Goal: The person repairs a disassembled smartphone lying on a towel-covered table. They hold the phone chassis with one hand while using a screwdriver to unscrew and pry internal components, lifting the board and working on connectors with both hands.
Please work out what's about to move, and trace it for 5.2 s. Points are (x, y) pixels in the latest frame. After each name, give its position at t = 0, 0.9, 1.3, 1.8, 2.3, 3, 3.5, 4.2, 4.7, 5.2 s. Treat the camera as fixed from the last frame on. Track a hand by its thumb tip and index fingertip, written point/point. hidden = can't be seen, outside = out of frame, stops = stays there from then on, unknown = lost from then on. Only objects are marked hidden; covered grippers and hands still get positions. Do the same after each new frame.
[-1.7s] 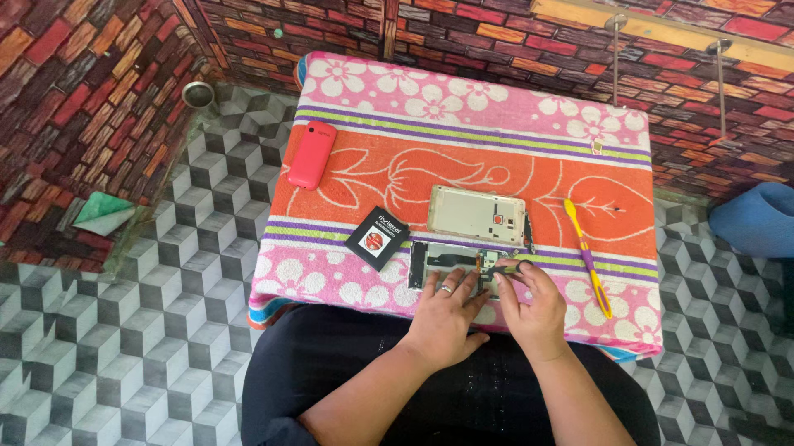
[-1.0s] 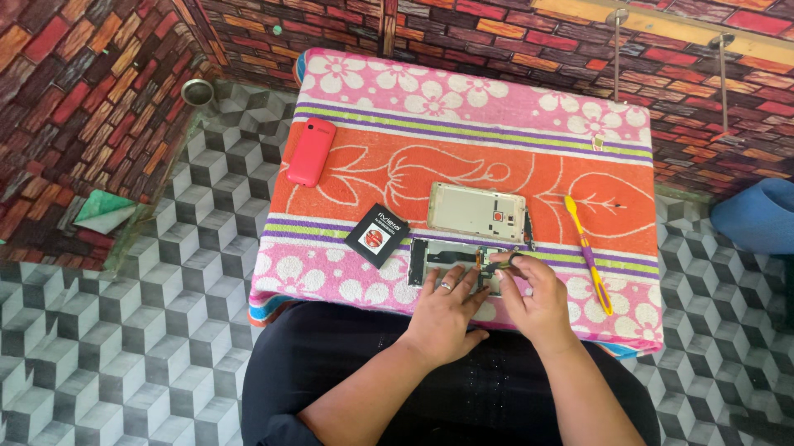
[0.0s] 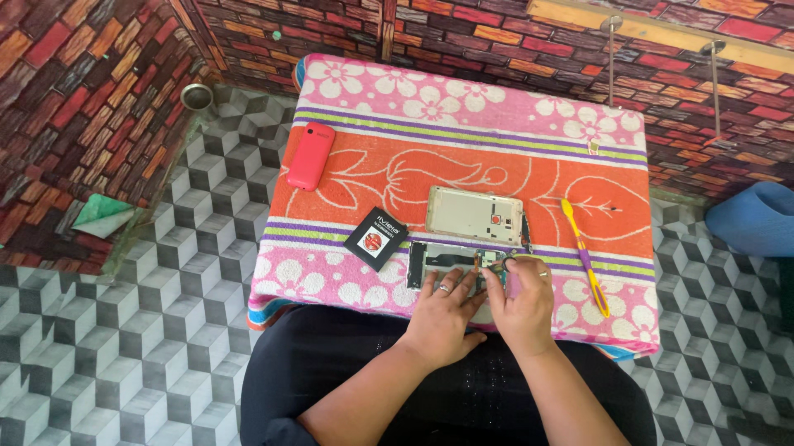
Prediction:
black and green precision screwdriver: (501, 266) (518, 216) (526, 213) (558, 259) (546, 279) (534, 279) (537, 277) (537, 278) (560, 273) (579, 272)
right hand: (488, 271)/(510, 263) (516, 216)/(557, 195) (527, 213)/(568, 196) (563, 263)/(601, 241) (552, 279)/(584, 261) (541, 277)/(578, 259) (542, 276)/(579, 257) (543, 277)/(581, 258) (563, 275)/(605, 259) (571, 276)/(582, 254)

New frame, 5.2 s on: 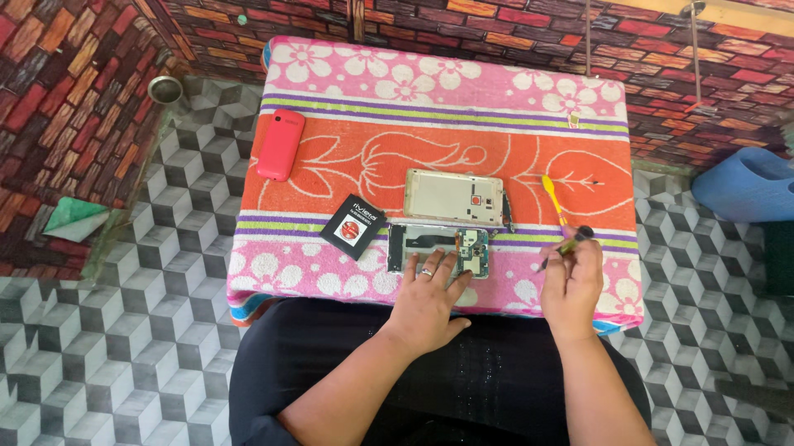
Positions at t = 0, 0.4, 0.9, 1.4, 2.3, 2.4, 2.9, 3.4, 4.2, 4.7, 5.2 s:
black and green precision screwdriver: (563, 249) (516, 254) (504, 250) (517, 264) (481, 281) (484, 280) (497, 279) (487, 283) (501, 283) (526, 260) (521, 263)
right hand: (556, 253)/(566, 231) (503, 251)/(514, 251) (503, 252)/(508, 243) (508, 264)/(513, 253) (486, 280)/(483, 271) (485, 278)/(485, 271) (491, 276)/(489, 266) (486, 277)/(484, 271) (490, 279)/(489, 269) (520, 263)/(521, 249) (515, 269)/(554, 241)

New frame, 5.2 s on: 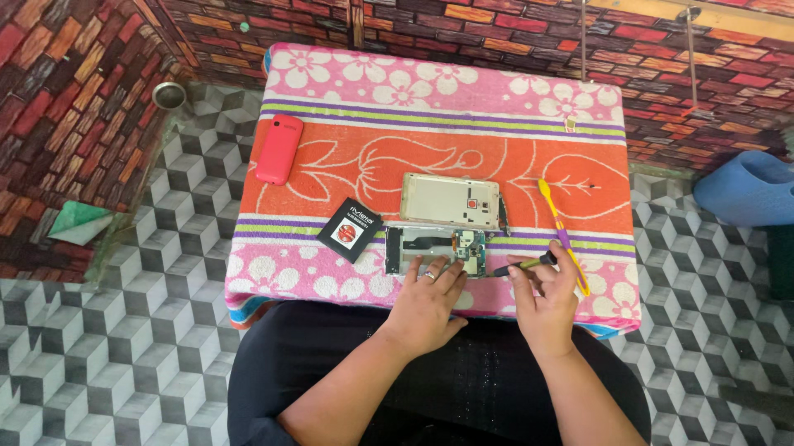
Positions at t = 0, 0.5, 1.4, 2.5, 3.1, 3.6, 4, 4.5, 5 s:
black and green precision screwdriver: (519, 266) (517, 261) (521, 262) (551, 257) (517, 267) (498, 268) (502, 273) (484, 279) (484, 280)
right hand: (513, 272)/(551, 245) (511, 265)/(551, 238) (530, 261)/(561, 236) (556, 258)/(592, 236) (510, 271)/(513, 259) (498, 271)/(497, 262) (491, 274)/(498, 267) (486, 280)/(482, 273) (483, 280)/(481, 271)

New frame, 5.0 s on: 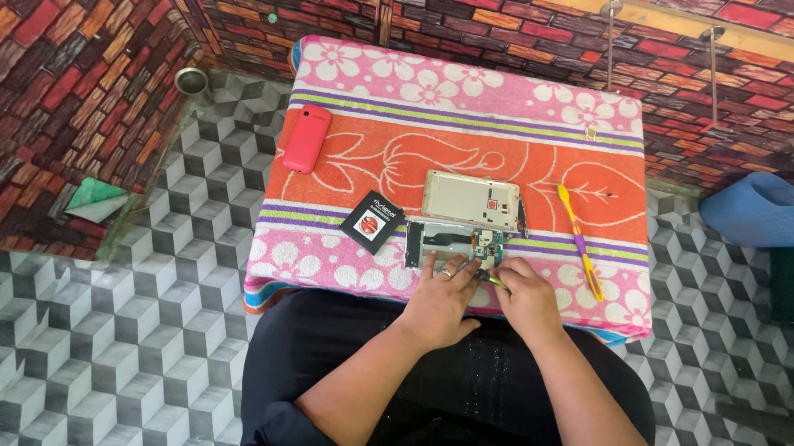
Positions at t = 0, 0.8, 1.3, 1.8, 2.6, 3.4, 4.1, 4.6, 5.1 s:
black and green precision screwdriver: (495, 281) (498, 285) (563, 275) (519, 274) (516, 269) (509, 267) (513, 269) stops
right hand: (494, 281)/(492, 272) (496, 285)/(494, 276) (558, 278)/(555, 259) (513, 281)/(551, 264) (508, 277)/(539, 260) (504, 274)/(535, 259) (500, 270)/(532, 260) (506, 269)/(542, 253) (511, 272)/(543, 253)

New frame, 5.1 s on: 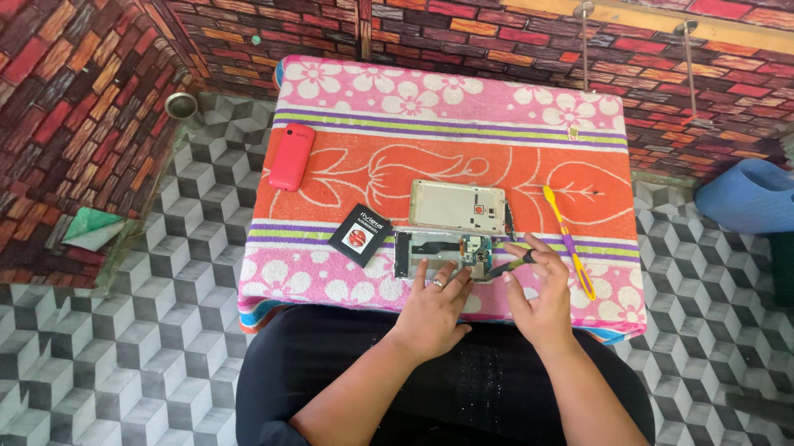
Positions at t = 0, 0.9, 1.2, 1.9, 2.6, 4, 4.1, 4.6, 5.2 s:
right hand: (504, 275)/(534, 255) (497, 283)/(521, 263) (496, 273)/(530, 259) (497, 286)/(518, 270) (494, 274)/(525, 261) (494, 273)/(526, 258) (497, 277)/(524, 259) (498, 279)/(520, 257) (507, 280)/(531, 265)

